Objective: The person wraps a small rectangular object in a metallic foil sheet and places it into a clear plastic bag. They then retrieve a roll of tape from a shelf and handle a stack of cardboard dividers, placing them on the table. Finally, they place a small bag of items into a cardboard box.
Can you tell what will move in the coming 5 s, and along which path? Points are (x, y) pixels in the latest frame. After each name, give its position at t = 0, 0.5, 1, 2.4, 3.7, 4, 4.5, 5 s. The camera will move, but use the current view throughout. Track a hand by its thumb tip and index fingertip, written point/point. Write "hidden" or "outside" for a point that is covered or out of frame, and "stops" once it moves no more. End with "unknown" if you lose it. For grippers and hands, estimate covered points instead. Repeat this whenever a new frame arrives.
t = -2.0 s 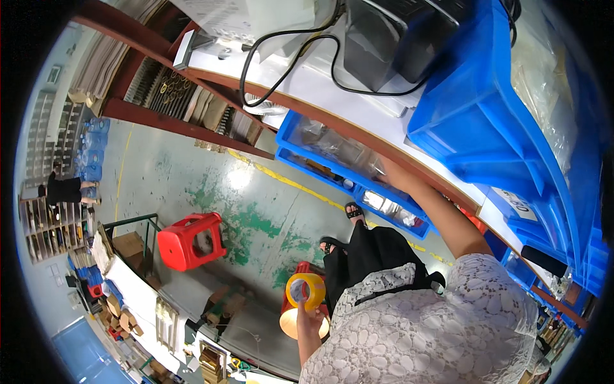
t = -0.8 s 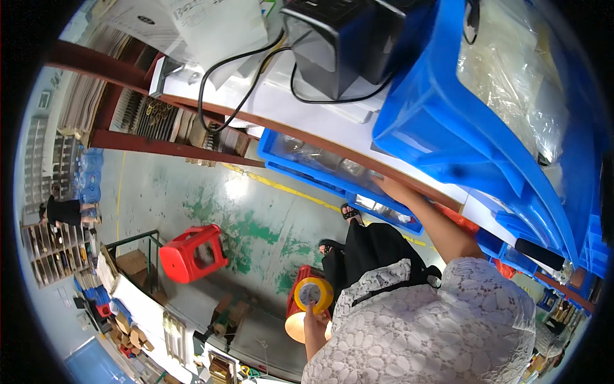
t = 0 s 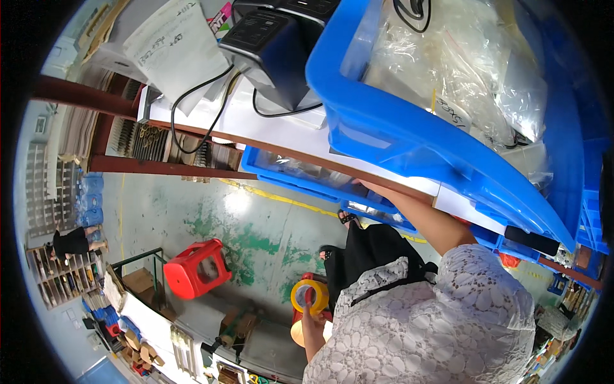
yellow tape roll: (309, 297) (314, 302) (306, 304) (301, 293) (370, 187) (370, 187) (370, 187) hidden
small gold rectangular plate: hidden hidden hidden hidden (305, 272) (268, 342) outside outside
small clear plastic bag: hidden hidden hidden hidden (299, 268) (264, 340) outside outside
left hand: (306, 303)/(313, 302) (313, 310)/(321, 308) (305, 311)/(313, 310) (297, 300)/(305, 299) (301, 292)/(300, 281) (280, 354)/(276, 351) outside outside
right hand: (358, 176)/(362, 170) (375, 183)/(377, 176) (370, 179)/(377, 166) (386, 175)/(385, 172) (336, 265)/(326, 244) (285, 317)/(282, 318) (262, 383)/(255, 383) outside

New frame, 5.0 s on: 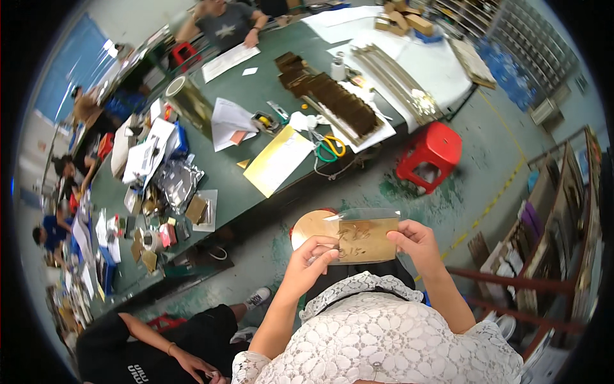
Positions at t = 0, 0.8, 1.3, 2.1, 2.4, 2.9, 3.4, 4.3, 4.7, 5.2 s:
small gold rectangular plate: (366, 240) (395, 40) (390, 23) (375, 15) (369, 14) (366, 15) (363, 20) (365, 75) (354, 88) (330, 127)
small clear plastic bag: (365, 233) (395, 154) (393, 136) (387, 120) (386, 119) (389, 123) (386, 127) (369, 162) (298, 148) (298, 148)
left hand: (334, 252)/(335, 245) (360, 118)/(367, 131) (404, 88)/(390, 96) (395, 75)/(380, 77) (392, 76)/(378, 79) (386, 75)/(375, 78) (382, 79)/(374, 83) (343, 114)/(367, 117) (351, 136)/(356, 141) (329, 172)/(331, 177)
right hand: (390, 235)/(389, 233) (404, 98)/(400, 96) (418, 107)/(380, 63) (407, 96)/(368, 50) (401, 94)/(370, 43) (398, 95)/(363, 44) (396, 98)/(361, 47) (373, 89)/(372, 96) (363, 110)/(364, 119) (374, 139)/(374, 146)

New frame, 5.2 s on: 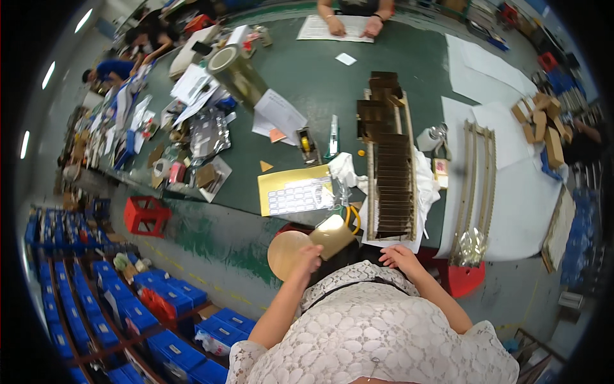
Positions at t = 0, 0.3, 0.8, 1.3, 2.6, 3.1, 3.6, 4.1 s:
small gold rectangular plate: (331, 237) (281, 214) (278, 201) (279, 200) (276, 194) stops
slotted rack filled with brown plates: (389, 158) (389, 158) (393, 156) (398, 146) (382, 105) (349, 69) (351, 63) (346, 48)
left hand: (320, 246)/(318, 250) (274, 223)/(274, 227) (274, 208)/(274, 211) (272, 210)/(271, 211) (357, 127)/(358, 134) (333, 91)/(336, 99) (350, 76)/(351, 86) (343, 101)/(347, 109)
right hand: (387, 250)/(382, 253) (393, 249)/(391, 248) (394, 245)/(394, 243) (421, 235)/(423, 229) (423, 200)/(424, 196) (420, 109)/(418, 110) (421, 83)/(421, 81) (445, 93)/(441, 89)

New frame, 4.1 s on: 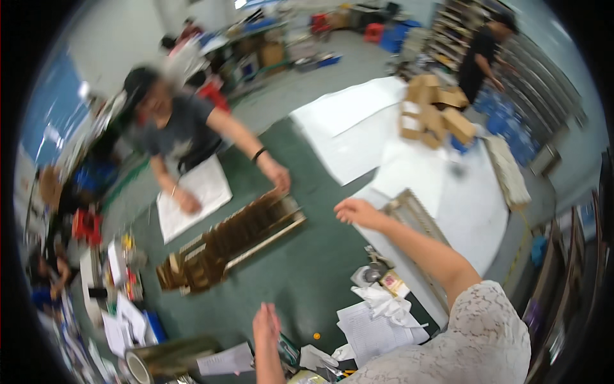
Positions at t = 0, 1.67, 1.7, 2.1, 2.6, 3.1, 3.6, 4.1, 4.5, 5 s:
small clear plastic bag: (312, 380) (312, 380) (312, 380) (312, 380) (312, 380) (312, 380) (314, 375) outside (300, 383) outside
left hand: (260, 304)/(269, 307) outside/(370, 383) outside/(368, 383) outside outside outside (324, 368)/(313, 369) outside (315, 383)/outside (446, 321)/(436, 308)
right hand: (345, 213)/(338, 210) (408, 383)/(408, 383) (406, 383)/(405, 383) (430, 371)/(431, 371) (436, 350)/(443, 347) (447, 340)/(446, 339) (455, 347)/(453, 346) (418, 364)/(417, 364) (439, 352)/(437, 353) (472, 307)/(468, 314)

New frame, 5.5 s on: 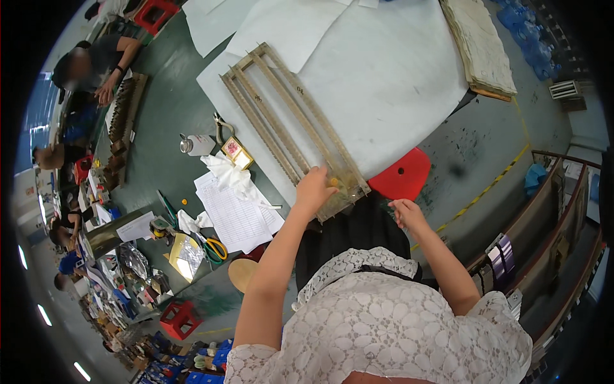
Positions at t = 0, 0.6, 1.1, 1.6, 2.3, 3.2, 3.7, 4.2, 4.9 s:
crinkled shiny yellowish plastic bag: (337, 186) (319, 227) (342, 267) (415, 287) (503, 290) (563, 180) (565, 127) (560, 86) (524, 9)
left hand: (337, 192)/(325, 175) (312, 226)/(308, 210) (338, 272)/(341, 250) (413, 294)/(416, 277) (500, 291)/(501, 280) (564, 176)/(561, 168) (567, 127)/(561, 122) (564, 83)/(557, 81) (527, 6)/(520, 7)
right hand: (396, 200)/(390, 207) (351, 208)/(342, 207) (350, 258)/(344, 237) (432, 282)/(422, 266) (497, 300)/(510, 288) (564, 233)/(558, 235) (568, 154)/(563, 151) (565, 92)/(559, 88) (529, 11)/(525, 11)

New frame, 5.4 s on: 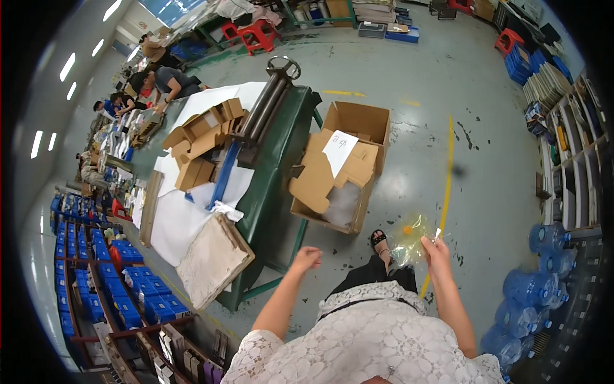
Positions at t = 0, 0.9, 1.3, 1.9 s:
crinkled shiny yellowish plastic bag: (413, 240) (327, 142) hidden hidden
left hand: (320, 251)/(317, 250) (279, 202)/(263, 196) (283, 196)/(269, 192) (285, 200)/(275, 195)
right hand: (424, 239)/(425, 241) (330, 138)/(334, 137) (313, 144)/(313, 144) (336, 133)/(332, 132)

